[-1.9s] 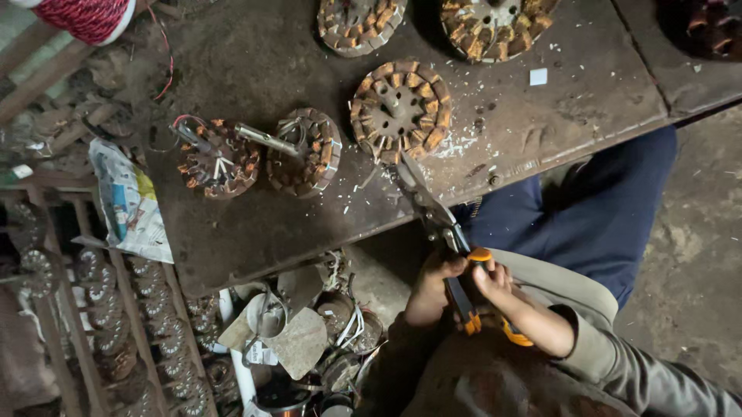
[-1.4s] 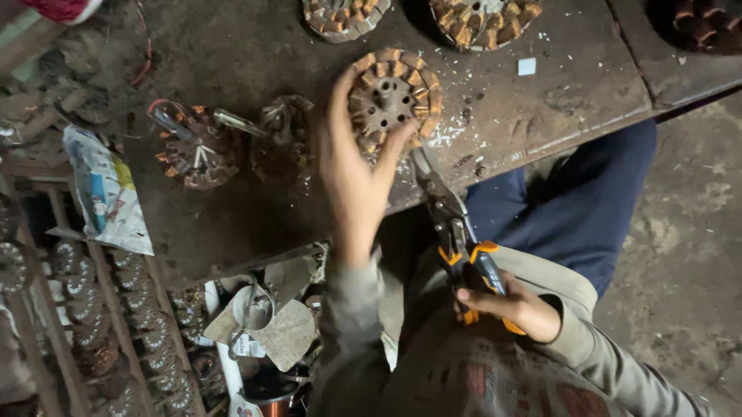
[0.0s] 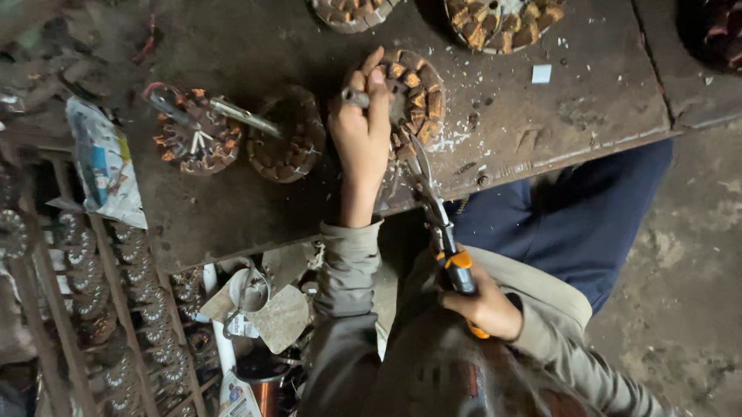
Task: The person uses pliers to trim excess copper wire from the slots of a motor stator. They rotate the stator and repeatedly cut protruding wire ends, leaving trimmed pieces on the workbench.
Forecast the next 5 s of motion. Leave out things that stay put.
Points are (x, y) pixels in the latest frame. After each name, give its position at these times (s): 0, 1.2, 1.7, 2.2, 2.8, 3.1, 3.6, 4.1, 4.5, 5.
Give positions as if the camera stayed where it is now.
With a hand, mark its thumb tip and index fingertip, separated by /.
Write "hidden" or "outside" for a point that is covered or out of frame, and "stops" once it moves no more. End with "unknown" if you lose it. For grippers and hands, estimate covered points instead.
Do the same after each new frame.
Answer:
orange and black handled snips: (445, 237) (450, 247) (464, 248) (471, 225) (459, 230) (457, 233) (467, 234) (475, 236) (459, 231) (449, 223)
copper-wound motor stator with shaft: (394, 103) (411, 104) (412, 106) (408, 100) (407, 102) (408, 97) (408, 97) (408, 97) (398, 86) (396, 87)
left hand: (376, 76)/(379, 52) (416, 65)/(400, 88) (417, 66)/(400, 80) (408, 74)/(397, 83) (425, 75)/(404, 81) (405, 216)/(398, 208) (478, 274)/(502, 253) (470, 275)/(494, 271) (480, 270)/(486, 281) (457, 260)/(475, 265)
right hand: (445, 302)/(442, 276) (463, 319)/(448, 300) (477, 327)/(451, 311) (496, 289)/(479, 254) (482, 307)/(455, 285) (476, 310)/(443, 285) (486, 305)/(455, 281) (479, 310)/(458, 294) (472, 331)/(460, 325) (457, 298)/(453, 299)

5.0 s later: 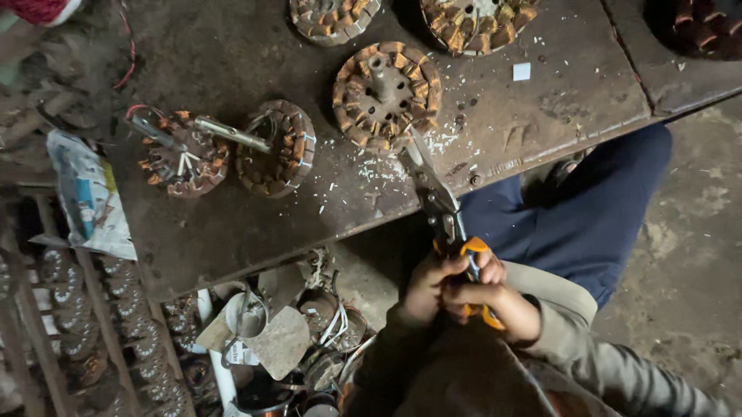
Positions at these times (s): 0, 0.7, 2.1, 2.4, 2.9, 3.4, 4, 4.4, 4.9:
orange and black handled snips: (450, 227) (459, 235) (466, 220) (467, 232) (475, 235) (506, 206) (459, 234) (474, 230) (480, 210)
copper-wound motor stator with shaft: (386, 96) (396, 95) (401, 92) (390, 98) (389, 99) (390, 97) (388, 101) (406, 96) (396, 83)
left hand: (460, 264)/(479, 267) (442, 159)/(409, 123) (417, 159)/(402, 130) (418, 148)/(407, 124) (411, 153)/(403, 122) (404, 157)/(400, 135) (451, 259)/(446, 249) (487, 270)/(498, 261) (493, 242)/(512, 247)
right hand: (464, 302)/(461, 303) (477, 312)/(463, 303) (468, 279)/(461, 246) (483, 308)/(473, 289) (495, 309)/(479, 298) (538, 271)/(522, 254) (482, 291)/(459, 277) (488, 276)/(466, 273) (485, 285)/(479, 273)

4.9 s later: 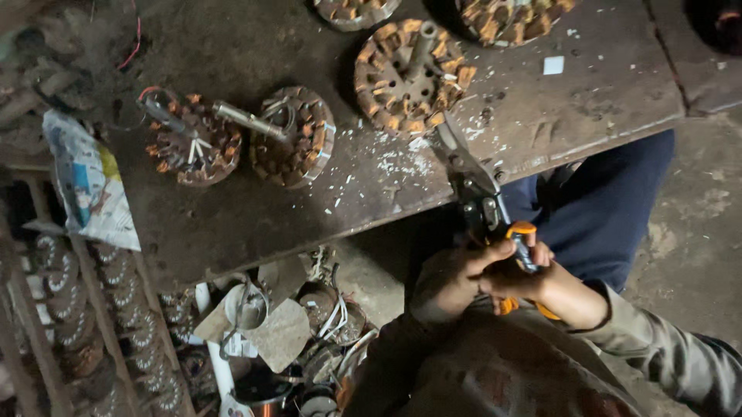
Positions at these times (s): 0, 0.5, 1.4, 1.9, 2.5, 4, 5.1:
orange and black handled snips: (489, 213) (475, 209) (473, 226) (470, 237) (456, 238) (469, 229) (452, 249)
copper-wound motor stator with shaft: (409, 76) (403, 71) (417, 73) (415, 98) (416, 109) (407, 112) (423, 119)
left hand: (505, 249)/(524, 254) (497, 243)/(506, 249) (410, 173)/(387, 150) (413, 88)/(404, 77) (409, 98)/(406, 94) (406, 97)/(397, 99) (418, 118)/(414, 113)
right hand: (490, 289)/(483, 276) (475, 270)/(495, 257) (481, 288)/(476, 299) (480, 289)/(474, 288) (463, 294)/(466, 293) (494, 294)/(474, 283) (465, 309)/(452, 293)

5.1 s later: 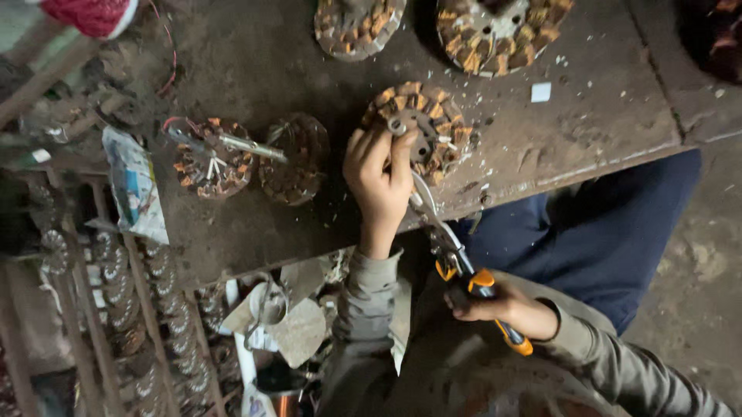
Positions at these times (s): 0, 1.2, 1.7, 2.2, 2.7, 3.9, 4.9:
orange and black handled snips: (452, 255) (477, 257) (448, 247) (506, 276) (494, 274) (499, 260) (499, 271)
left hand: (409, 131)/(406, 127) (418, 144)/(410, 137) (413, 140)/(408, 134) (409, 129)/(396, 129) (411, 130)/(402, 120) (416, 136)/(403, 145) (395, 110)/(400, 85)
right hand: (461, 314)/(451, 297) (491, 316)/(468, 288) (451, 285)/(464, 249) (517, 337)/(502, 288) (509, 340)/(487, 321) (522, 310)/(502, 277) (505, 319)/(499, 267)

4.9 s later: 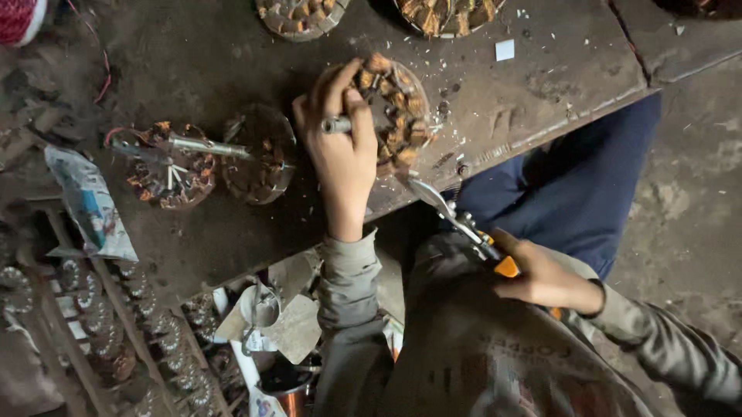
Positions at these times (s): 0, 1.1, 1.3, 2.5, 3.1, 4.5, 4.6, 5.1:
orange and black handled snips: (485, 246) (482, 238) (484, 225) (477, 238) (474, 237) (495, 231) (492, 234) (469, 230)
copper-wound motor stator with shaft: (377, 116) (380, 119) (373, 121) (363, 118) (361, 123) (367, 124) (363, 144) (403, 149)
left hand: (354, 101)/(356, 73) (357, 105)/(347, 83) (352, 110)/(345, 86) (342, 100)/(333, 81) (346, 100)/(327, 68) (339, 120)/(316, 92) (343, 144)/(316, 113) (376, 138)/(368, 106)
right hand: (495, 291)/(484, 241) (504, 295)/(490, 288) (503, 268)/(494, 251) (487, 279)/(490, 226) (497, 286)/(496, 286) (520, 267)/(522, 241) (521, 264)/(526, 224) (473, 245)/(489, 216)

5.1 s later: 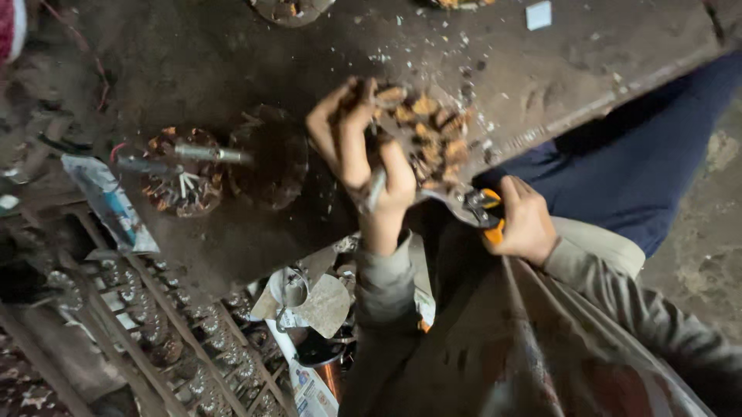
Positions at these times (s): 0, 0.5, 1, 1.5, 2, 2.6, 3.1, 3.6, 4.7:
orange and black handled snips: (482, 211) (491, 203) (492, 194) (512, 212) (508, 220) (513, 206) (504, 198) (511, 209) (515, 224)
copper-wound motor stator with shaft: (412, 139) (414, 122) (401, 128) (384, 117) (371, 115) (380, 149) (392, 133) (383, 128) (380, 127)
left hand: (382, 128)/(373, 96) (393, 115)/(374, 72) (379, 121)/(361, 82) (375, 87)/(325, 56) (358, 95)/(361, 58) (366, 153)/(365, 112) (361, 121)/(372, 82) (362, 114)/(372, 76) (364, 99)/(332, 69)
right hand: (486, 226)/(503, 196) (509, 233)/(520, 198) (497, 207)/(516, 178) (523, 252)/(520, 206) (516, 267)/(513, 254) (537, 228)/(537, 192) (515, 198)/(536, 163) (520, 245)/(522, 188) (518, 264)/(512, 232)

